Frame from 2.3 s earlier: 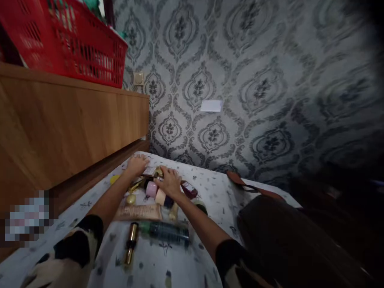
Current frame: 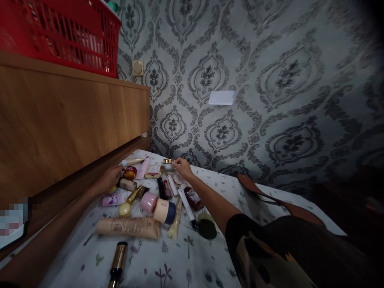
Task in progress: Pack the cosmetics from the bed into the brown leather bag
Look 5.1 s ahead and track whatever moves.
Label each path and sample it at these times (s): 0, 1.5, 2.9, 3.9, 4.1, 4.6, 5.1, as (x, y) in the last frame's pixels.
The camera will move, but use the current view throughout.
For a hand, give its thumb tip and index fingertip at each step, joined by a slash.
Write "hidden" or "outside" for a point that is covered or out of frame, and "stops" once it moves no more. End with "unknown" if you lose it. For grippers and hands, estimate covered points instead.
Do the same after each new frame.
dark green bottle: (163, 260) (163, 260) (163, 260) (178, 239) (178, 217) (173, 202) (167, 204)
large beige tube: (128, 227) (128, 227) (128, 227) (128, 227) (141, 204) (127, 208) (127, 207)
cream bottle with navy cap: (164, 211) (189, 188) (184, 193) (178, 183) stops
dark red bottle with white label: (193, 198) hidden (206, 202) stops
left hand: (120, 172)/(126, 171) (185, 192)/(189, 182) (182, 199)/(189, 186) (170, 247)/(179, 225) (171, 220)/(179, 202) (168, 205)/(171, 190) (176, 191)/(180, 174)
right hand: (173, 163)/(173, 165) (191, 210)/(191, 201) (205, 213)/(202, 209) (198, 210)/(204, 198) (195, 211)/(200, 198) (191, 216)/(191, 200) (203, 212)/(206, 197)

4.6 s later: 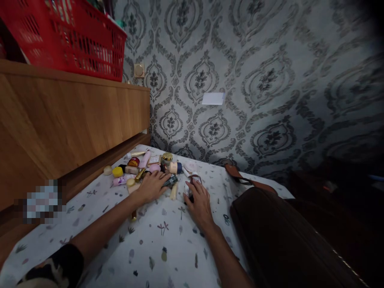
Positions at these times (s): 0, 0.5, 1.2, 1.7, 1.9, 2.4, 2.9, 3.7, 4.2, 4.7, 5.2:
dark green bottle: (170, 182) (166, 183) (160, 185) stops
large beige tube: (134, 187) (134, 188) (137, 186) (139, 185) (142, 183) (142, 183) (138, 183) (143, 179) (123, 161) (121, 163) (130, 165)
gold and black tube: (134, 214) (134, 214) (134, 214) (134, 214) (134, 214) (129, 217) (115, 205) (101, 193) (96, 192) (92, 190) (92, 190)
left hand: (167, 186)/(169, 175) (173, 176)/(177, 163) (172, 168)/(163, 166) (152, 166)/(150, 164) (149, 181)/(150, 169) (137, 215)/(140, 204) (129, 205)/(134, 200) (131, 189)/(143, 185) (123, 181)/(127, 177) (125, 187)/(131, 181) (125, 173)/(132, 168)
right hand: (185, 193)/(185, 182) (194, 190)/(197, 180) (194, 187)/(197, 181) (194, 187)/(195, 182) stops

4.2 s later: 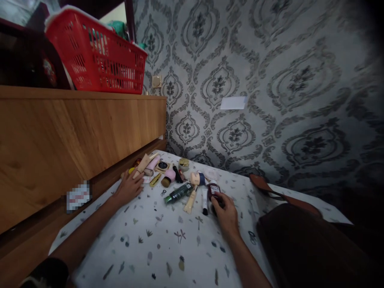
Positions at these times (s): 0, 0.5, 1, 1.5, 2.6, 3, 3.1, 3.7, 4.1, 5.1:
dark green bottle: (178, 194) (178, 194) (178, 194) (178, 194) (192, 189) (193, 192) (193, 192) (194, 196) stops
large beige tube: (142, 166) (140, 168) (149, 171) (153, 181) stops
small dark round jar: (166, 182) (166, 182) (166, 182) (171, 183) (186, 189) (198, 194) stops
slim pale gold tube: (190, 201) (190, 201) (190, 201) (190, 201) hidden hidden (202, 211) (202, 206) stops
left hand: (142, 186)/(145, 182) (143, 191)/(149, 186) (144, 178)/(150, 174) (164, 184)/(172, 179) (200, 205)/(201, 205) (214, 198)/(215, 197) (208, 189)/(211, 188) (177, 179)/(184, 174) (176, 180)/(180, 179) (180, 170)/(181, 161)
right hand: (212, 197)/(213, 193) (212, 197)/(212, 193) (212, 197)/(212, 193) (212, 198)/(212, 193) (224, 194)/(219, 191) (232, 195)/(222, 189) (231, 194)/(222, 190) (227, 193)/(219, 192) stops

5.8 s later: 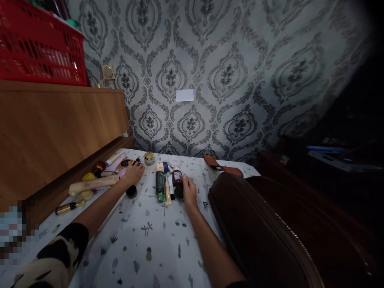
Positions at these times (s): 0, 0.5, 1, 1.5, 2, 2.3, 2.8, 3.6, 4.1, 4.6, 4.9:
frosted jar with gold lid: (149, 159) (149, 159) (150, 157) (149, 158) (144, 178) (141, 190) (138, 210) (142, 229) (145, 246) (165, 244) (166, 249)
left hand: (140, 171)/(144, 171) (143, 181)/(147, 179) (149, 160)/(150, 152) (152, 158)/(149, 155) (148, 171)/(146, 172) (142, 180)/(140, 181) (144, 215)/(147, 201) (145, 239)/(147, 209) (144, 261)/(150, 228) (167, 264)/(166, 218) (171, 258)/(173, 224)
right hand: (184, 175)/(179, 176) (184, 176)/(179, 176) (184, 175)/(179, 176) (184, 176)/(179, 176) (184, 175)/(178, 176) (184, 176)/(180, 177) (181, 177)/(178, 177) (175, 194)/(172, 191) (172, 218)/(169, 208) (174, 234)/(165, 227) (171, 262)/(168, 234)

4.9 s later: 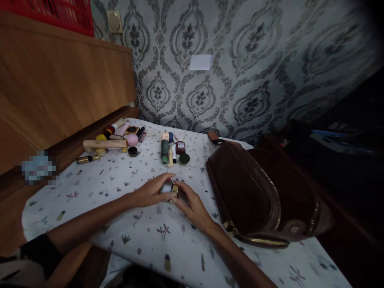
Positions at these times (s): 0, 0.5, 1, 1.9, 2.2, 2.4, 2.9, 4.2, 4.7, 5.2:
frosted jar with gold lid: (170, 190) (184, 184) (191, 183) (192, 189) (191, 187) (189, 182) (189, 180) (188, 182) (190, 185) (189, 184)
left hand: (175, 194)/(177, 176) (185, 170)/(186, 169) (197, 199)/(193, 171) (196, 199)/(195, 183) (194, 184)/(192, 183) (191, 179)/(189, 179) (190, 177)/(189, 177) (191, 178)/(189, 176) (194, 189)/(192, 179) (191, 175)/(191, 181)
right hand: (173, 197)/(172, 182) (184, 189)/(188, 176) (198, 177)/(191, 177) (202, 181)/(195, 186) (199, 184)/(196, 176) (199, 184)/(200, 170) (198, 184)/(202, 168) (196, 182)/(194, 172) (196, 182)/(192, 181) (191, 189)/(192, 180)

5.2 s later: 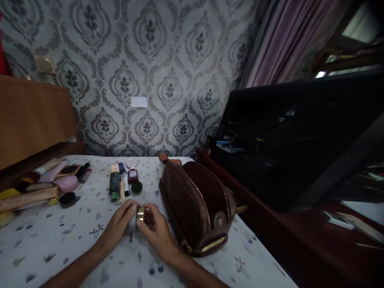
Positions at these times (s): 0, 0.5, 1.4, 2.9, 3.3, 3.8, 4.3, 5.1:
frosted jar with gold lid: (137, 216) (133, 224) (179, 203) (183, 177) (178, 179) (177, 179) (177, 178) hidden
left hand: (137, 204)/(140, 210) (177, 189)/(194, 182) (174, 206)/(178, 198) (179, 215)/(187, 199) (178, 214)/(187, 199) (178, 215)/(188, 200) (178, 215)/(187, 199) (178, 216)/(185, 198)
right hand: (137, 221)/(139, 210) (136, 227)/(138, 221) (187, 203)/(179, 186) (181, 181)/(182, 176) (176, 189)/(180, 177) (174, 187)/(180, 177) (177, 187)/(184, 176) (197, 189)/(188, 190)

